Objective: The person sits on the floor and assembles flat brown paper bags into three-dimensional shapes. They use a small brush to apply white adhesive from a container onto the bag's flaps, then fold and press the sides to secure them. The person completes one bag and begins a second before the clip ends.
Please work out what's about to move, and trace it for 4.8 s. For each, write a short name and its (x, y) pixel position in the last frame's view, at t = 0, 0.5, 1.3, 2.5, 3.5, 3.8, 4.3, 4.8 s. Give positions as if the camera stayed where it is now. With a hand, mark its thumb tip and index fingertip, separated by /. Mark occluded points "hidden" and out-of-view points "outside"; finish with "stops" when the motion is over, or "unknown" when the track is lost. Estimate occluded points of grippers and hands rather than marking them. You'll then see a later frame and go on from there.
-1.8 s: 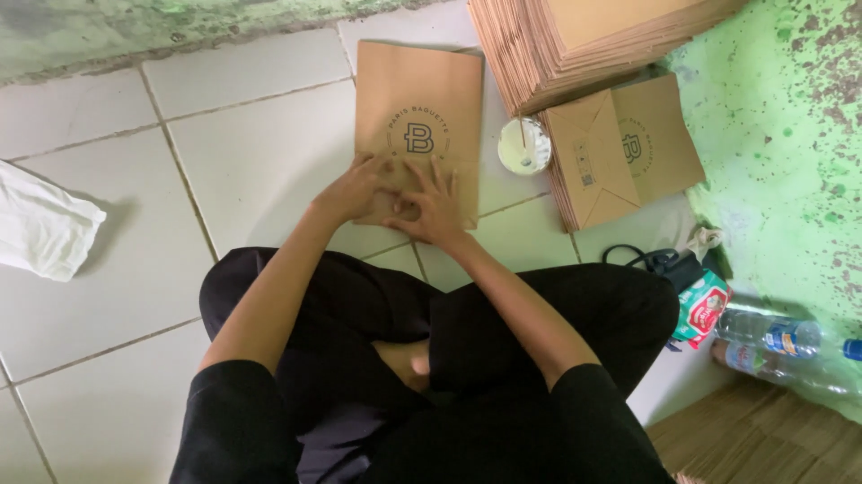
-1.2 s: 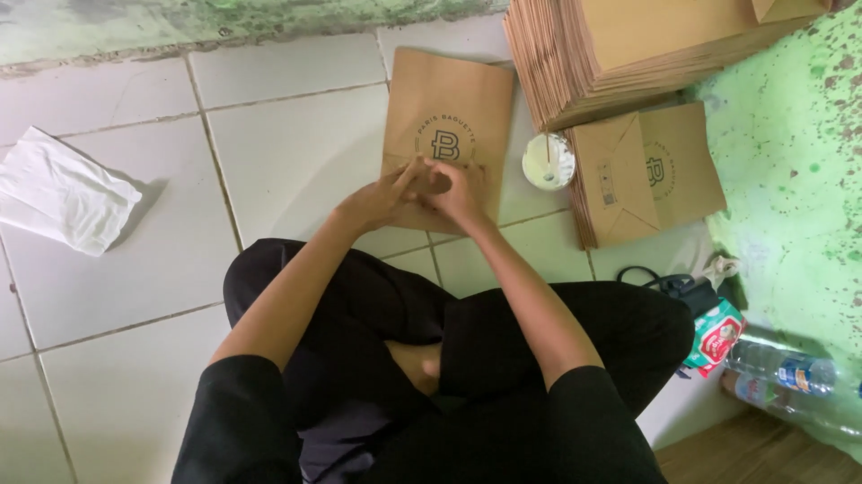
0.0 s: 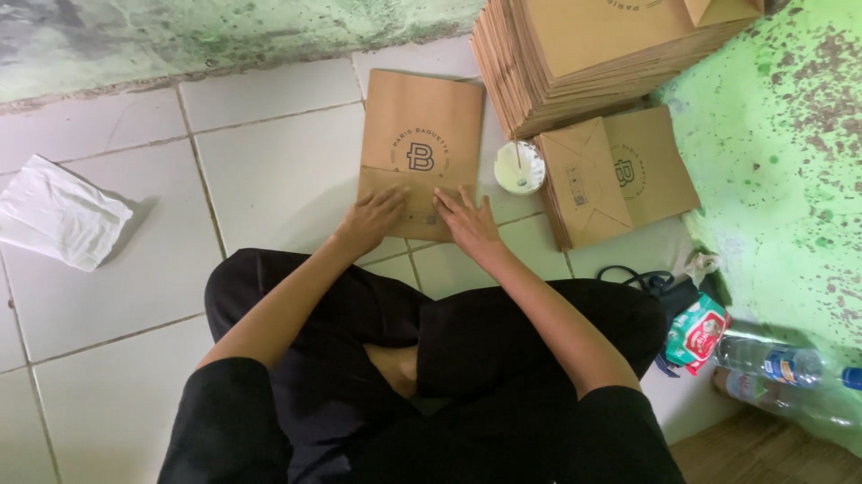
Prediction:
left hand: (387, 214)/(408, 206) (422, 233)/(435, 205) (439, 234)/(435, 202) (431, 237)/(433, 204) (389, 202)/(404, 184) (383, 203)/(401, 201) (361, 217)/(398, 199) (366, 214)/(397, 197)
right hand: (454, 220)/(435, 201) (455, 223)/(441, 209) (478, 255)/(468, 245) (482, 250)/(476, 255) (404, 223)/(396, 197) (406, 225)/(403, 198) (442, 245)/(440, 221) (456, 261)/(449, 230)

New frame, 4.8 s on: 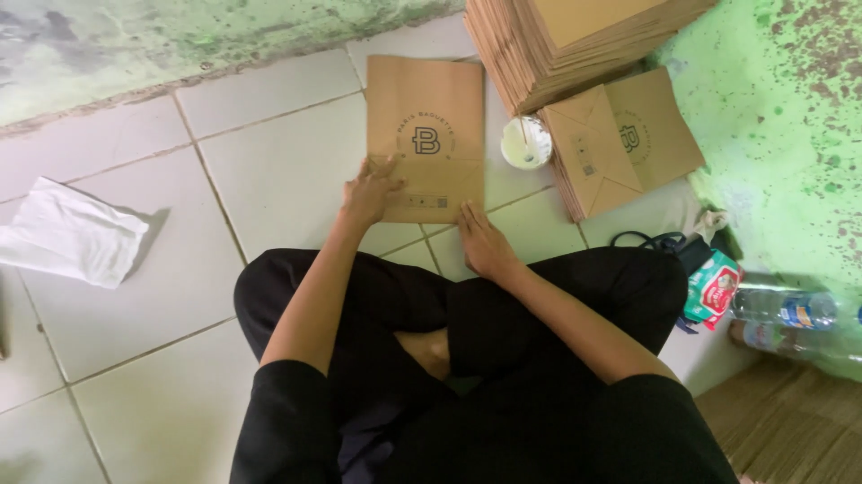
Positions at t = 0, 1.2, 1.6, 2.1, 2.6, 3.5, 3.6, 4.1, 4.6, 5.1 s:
brown paper bag with logo: (426, 140) (423, 142) (422, 143) (428, 140) (430, 137) (752, 109) (744, 115) (644, 125) (665, 117) (639, 124)
left hand: (375, 207)/(404, 186) (366, 219)/(398, 180) (398, 197)/(397, 181) (412, 185)/(394, 180) (410, 184)/(393, 182) (520, 156)/(514, 168) (519, 155)/(515, 165) (507, 171)/(520, 197) (597, 182)/(574, 165) (583, 178)/(555, 157)
right hand: (470, 242)/(460, 213) (420, 215)/(427, 191) (442, 237)/(457, 217) (464, 207)/(491, 168) (450, 189)/(471, 176) (681, 152)/(742, 155) (672, 162)/(731, 154) (645, 152)/(676, 158) (640, 185)/(685, 174) (601, 203)/(640, 176)

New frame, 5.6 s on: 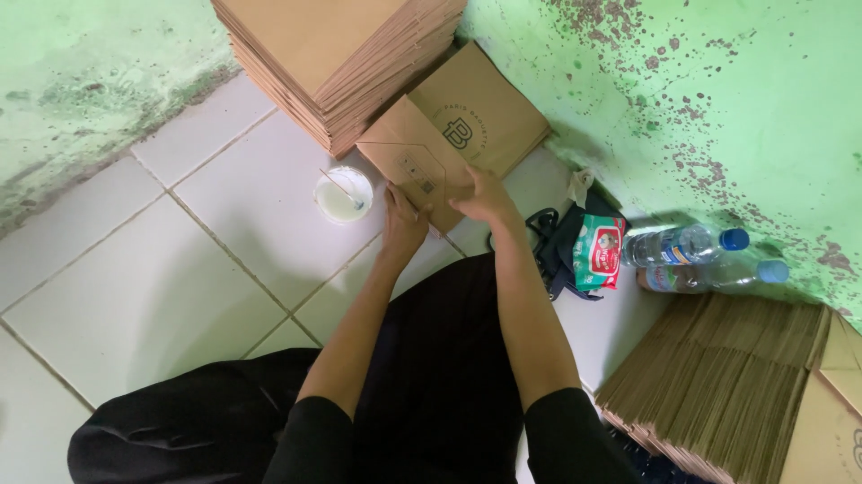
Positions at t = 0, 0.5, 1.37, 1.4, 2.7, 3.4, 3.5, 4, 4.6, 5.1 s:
brown paper bag with logo: (318, 32) (318, 32) (318, 32) (318, 32) (248, 109) (166, 260) (168, 259) (204, 237) (248, 252) (242, 253)
left hand: (432, 204)/(388, 181) (429, 203)/(384, 173) (248, 265)/(250, 287) (251, 261)/(253, 285) (263, 264)/(268, 250) (92, 294)/(87, 278) (80, 289)/(84, 281) (174, 265)/(171, 275) (264, 334)/(245, 267) (250, 304)/(254, 265)
right hand: (448, 204)/(470, 167) (458, 193)/(474, 163) (380, 138)/(391, 112) (380, 127)/(390, 100) (327, 143)/(312, 146) (232, 308)/(222, 289) (249, 290)/(245, 273) (269, 289)/(254, 236) (287, 312)/(267, 246) (283, 286)/(276, 260)

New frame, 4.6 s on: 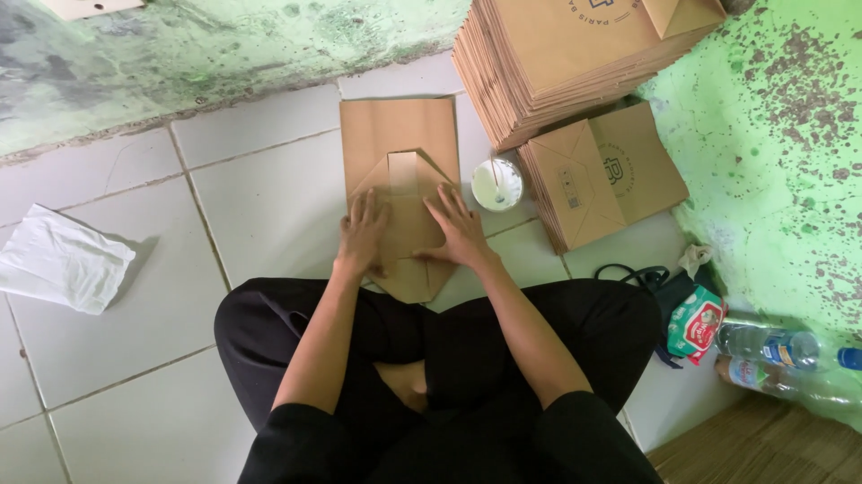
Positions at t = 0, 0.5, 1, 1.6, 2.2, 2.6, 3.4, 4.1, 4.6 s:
brown paper bag with logo: (401, 196) (399, 195) (398, 194) (402, 201) (402, 186) (407, 181) stops
small thin glue brush: (494, 172) (494, 172) (494, 172) (495, 173) (501, 170) (516, 171) stops
left hand: (378, 273)/(388, 209) (387, 241)/(401, 210) (326, 245)/(344, 203) (425, 245)/(425, 226) (432, 271)/(453, 253) (462, 275)/(461, 242) (463, 288)/(470, 236) (444, 284)/(469, 234) (441, 280)/(468, 234)
right hand: (415, 260)/(423, 198) (419, 237)/(421, 213) (465, 226)/(451, 199) (503, 186)/(505, 169) (490, 178)/(497, 165) (509, 169)/(514, 165) (538, 161)/(551, 157) stops

